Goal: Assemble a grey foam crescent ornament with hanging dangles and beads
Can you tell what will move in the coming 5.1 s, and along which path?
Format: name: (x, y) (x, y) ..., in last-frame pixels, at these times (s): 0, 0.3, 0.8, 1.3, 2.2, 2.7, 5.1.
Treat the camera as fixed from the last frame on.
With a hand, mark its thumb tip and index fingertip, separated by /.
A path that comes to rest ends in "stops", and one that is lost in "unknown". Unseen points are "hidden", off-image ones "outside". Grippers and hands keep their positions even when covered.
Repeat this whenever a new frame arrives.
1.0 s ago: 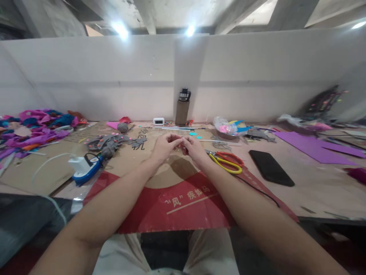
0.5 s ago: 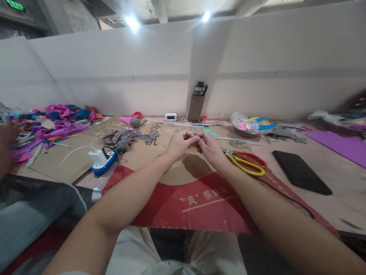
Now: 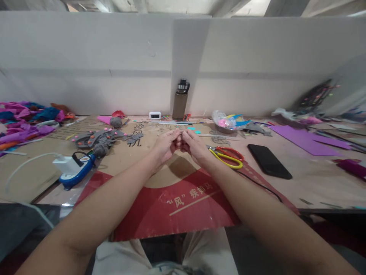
small grey foam piece: (181, 135) (179, 134) (183, 135) (162, 116) hidden hidden hidden
left hand: (182, 129)/(179, 136) (181, 127)/(181, 133) (185, 137)/(180, 140) (160, 108)/(160, 117) (131, 103)/(139, 114) (138, 107)/(142, 116) (145, 113)/(145, 119)
right hand: (181, 132)/(180, 135) (181, 131)/(181, 137) (179, 135)/(180, 136) (189, 126)/(181, 136) (154, 257)/(135, 255) (153, 181)/(144, 180) unknown

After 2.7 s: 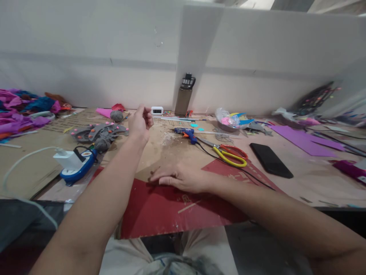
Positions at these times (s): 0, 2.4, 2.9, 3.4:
left hand: (143, 100)/(148, 110) (150, 107)/(151, 114) stops

